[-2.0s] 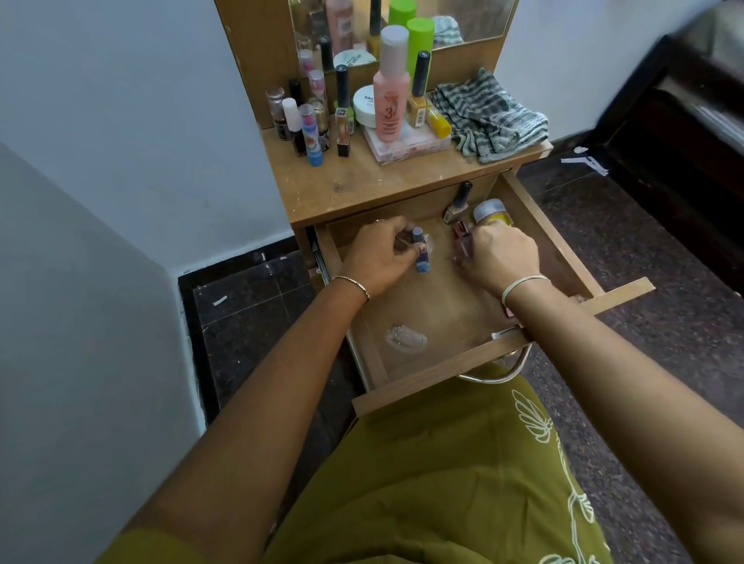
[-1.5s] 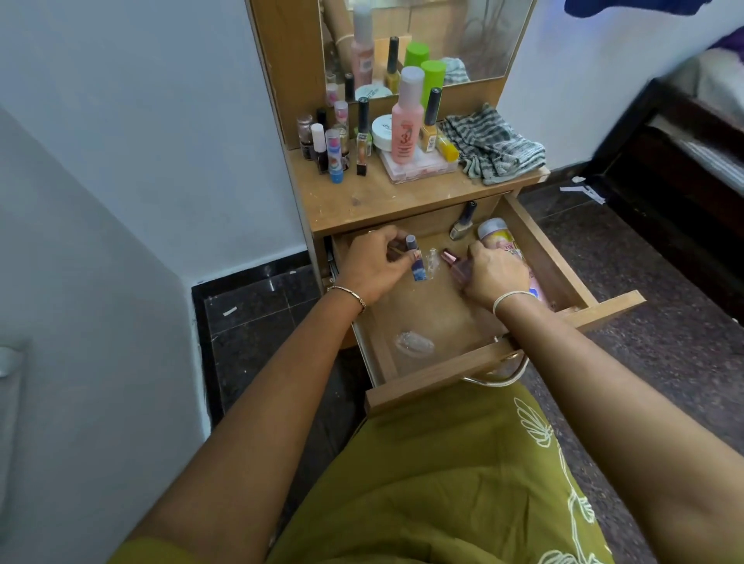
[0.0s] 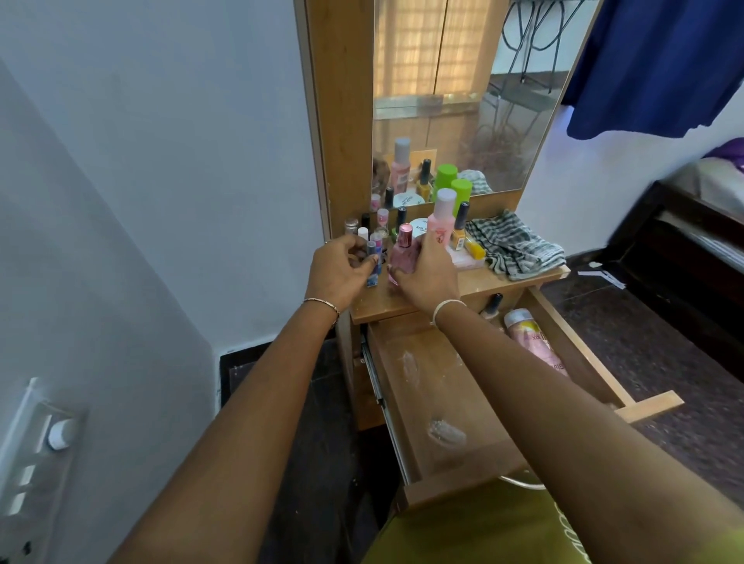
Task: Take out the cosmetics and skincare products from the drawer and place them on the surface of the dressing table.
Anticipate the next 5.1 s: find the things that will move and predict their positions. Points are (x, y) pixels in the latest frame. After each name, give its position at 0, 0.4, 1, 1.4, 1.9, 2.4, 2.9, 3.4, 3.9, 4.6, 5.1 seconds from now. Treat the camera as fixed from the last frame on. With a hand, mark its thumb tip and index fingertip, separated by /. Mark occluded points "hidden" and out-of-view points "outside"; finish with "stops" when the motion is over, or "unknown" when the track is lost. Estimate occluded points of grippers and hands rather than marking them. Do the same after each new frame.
beige nail polish bottle with black cap: (491, 308) (491, 308) (491, 308) (497, 306) (494, 311) (495, 312) (432, 271) (425, 276) (433, 276) stops
pink Vaseline lotion tube: (537, 347) (537, 347) (537, 347) (537, 347) (537, 347) (537, 347) (537, 347) (537, 347) (549, 372) (526, 374) (530, 354)
left hand: (377, 255)/(368, 244) (378, 258)/(371, 247) (414, 318)/(419, 297) (407, 339)/(423, 310) (409, 330)/(425, 308) (455, 318)/(430, 309) (421, 293)/(411, 277) (414, 300)/(412, 277) (445, 339)/(445, 324) (447, 359)/(450, 346) (495, 350)/(477, 337)
right hand: (391, 263)/(411, 252) (396, 275)/(419, 252) (465, 326)/(475, 320) (487, 311)/(498, 306) (494, 307)/(502, 308) (498, 293)/(508, 296) (429, 254)/(437, 250) (425, 264)/(431, 255) (524, 342)/(534, 331) (508, 367)/(532, 358) (516, 345)/(507, 355)

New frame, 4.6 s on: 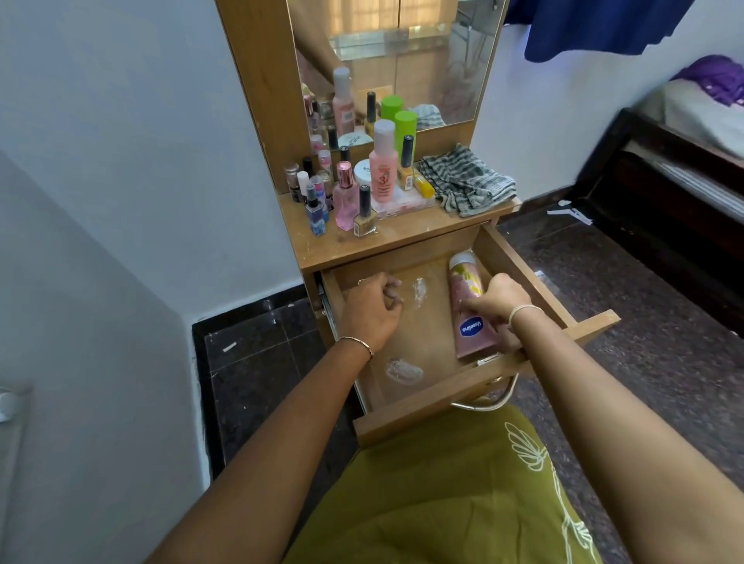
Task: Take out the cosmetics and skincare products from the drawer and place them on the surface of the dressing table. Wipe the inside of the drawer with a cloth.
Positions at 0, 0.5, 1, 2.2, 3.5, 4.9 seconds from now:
pink Vaseline lotion tube: (471, 306) (465, 279) (430, 229) (393, 230) (402, 223) (393, 223)
black and white checked cloth: (466, 181) (466, 181) (466, 181) (466, 181) (466, 181) (485, 147)
left hand: (399, 301)/(402, 287) (440, 286)/(425, 275) (408, 261)/(407, 261) (318, 213)/(305, 196) (386, 236)/(380, 211) (421, 236)/(421, 205)
right hand: (461, 304)/(486, 293) (463, 280)/(458, 291) (427, 236)/(431, 239) (375, 236)/(391, 236) (448, 213)/(469, 227) (506, 153)/(511, 144)

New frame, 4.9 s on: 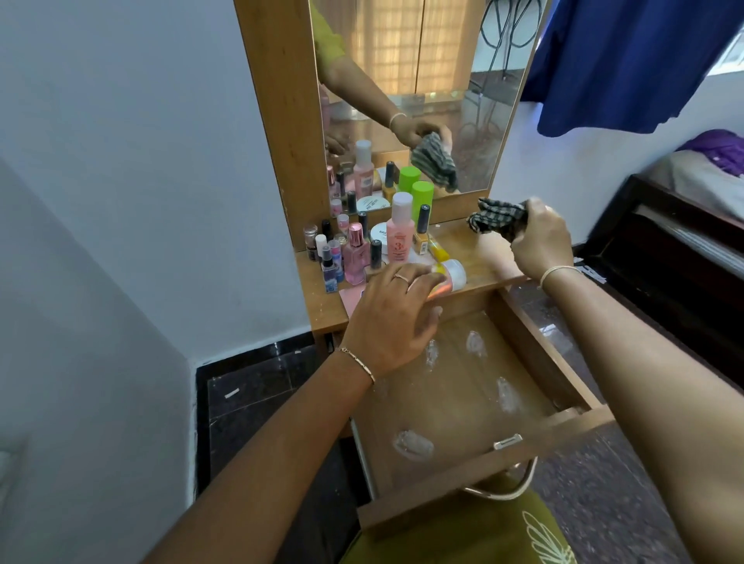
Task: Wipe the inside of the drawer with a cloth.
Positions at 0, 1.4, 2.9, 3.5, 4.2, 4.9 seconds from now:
black and white checked cloth: (500, 219) (467, 331) (396, 431) (394, 432) (401, 352) (461, 328)
left hand: (436, 307)/(437, 276) (335, 345)/(339, 346) stops
right hand: (521, 225)/(525, 216) (462, 353)/(485, 328) (414, 432)/(384, 425) (414, 429)/(382, 404) (416, 362)/(395, 337) (467, 341)/(469, 318)

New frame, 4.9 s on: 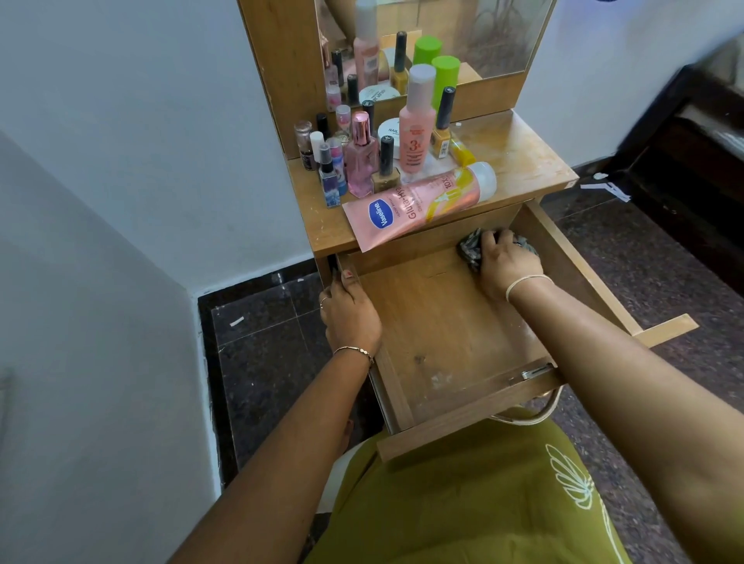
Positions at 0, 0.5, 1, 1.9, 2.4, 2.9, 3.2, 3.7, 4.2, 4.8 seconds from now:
black and white checked cloth: (482, 249) (507, 285) (524, 317) (398, 346) (475, 315) (508, 285) (489, 254) (485, 248) (376, 287) (410, 341)
right hand: (488, 263)/(490, 237) (526, 294)/(512, 261) (544, 318)/(535, 295) (412, 349)/(409, 335) (487, 297)/(477, 280) (530, 274)/(530, 265) (506, 258)/(518, 236) (489, 276)/(512, 244) (388, 284)/(390, 279) (420, 338)/(399, 330)

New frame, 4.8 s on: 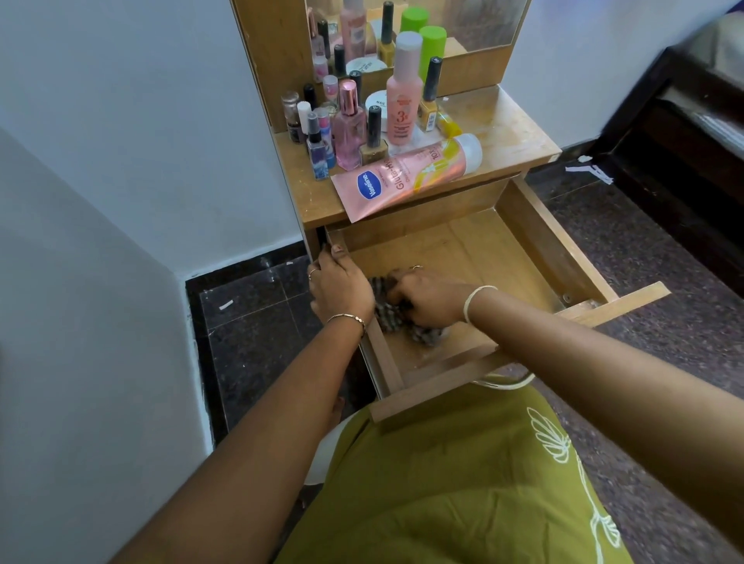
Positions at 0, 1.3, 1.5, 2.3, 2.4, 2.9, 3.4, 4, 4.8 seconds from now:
black and white checked cloth: (399, 312) (496, 314) (462, 334) (395, 324) (388, 304) (371, 257) (404, 247) (461, 227) (512, 304)
right hand: (409, 309)/(388, 302) (514, 322)/(505, 312) (481, 336)/(464, 329) (403, 316)/(391, 309) (392, 293)/(385, 288) (364, 267)/(367, 256) (418, 244)/(401, 234) (476, 233)/(474, 210) (508, 316)/(507, 298)

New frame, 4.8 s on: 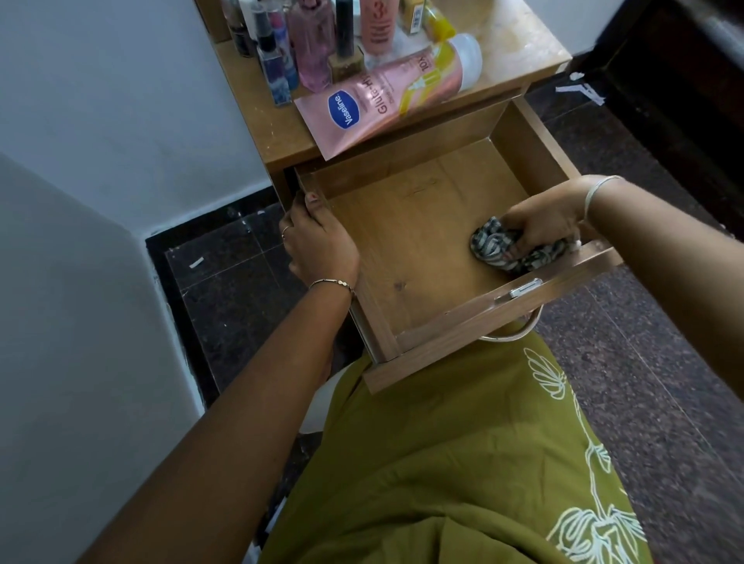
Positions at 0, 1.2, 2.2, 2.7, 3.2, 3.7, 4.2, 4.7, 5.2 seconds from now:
black and white checked cloth: (509, 247) (340, 203) (453, 168) (384, 289) (512, 228) (492, 185) (480, 150) (381, 198) (413, 212)
left hand: (306, 198)/(302, 194) (303, 196)/(303, 191) (306, 196)/(305, 194) (305, 195)/(308, 197) (307, 195)/(309, 196) (309, 194)/(310, 196) (310, 194)/(311, 193) (307, 193)/(310, 192) (319, 202)/(285, 196)
right hand: (506, 261)/(503, 240) (342, 200)/(343, 203) (468, 180)/(472, 170) (386, 278)/(379, 251) (530, 217)/(525, 211) (509, 161)/(504, 166) (504, 149)/(505, 138) (387, 197)/(382, 188) (415, 206)/(421, 182)

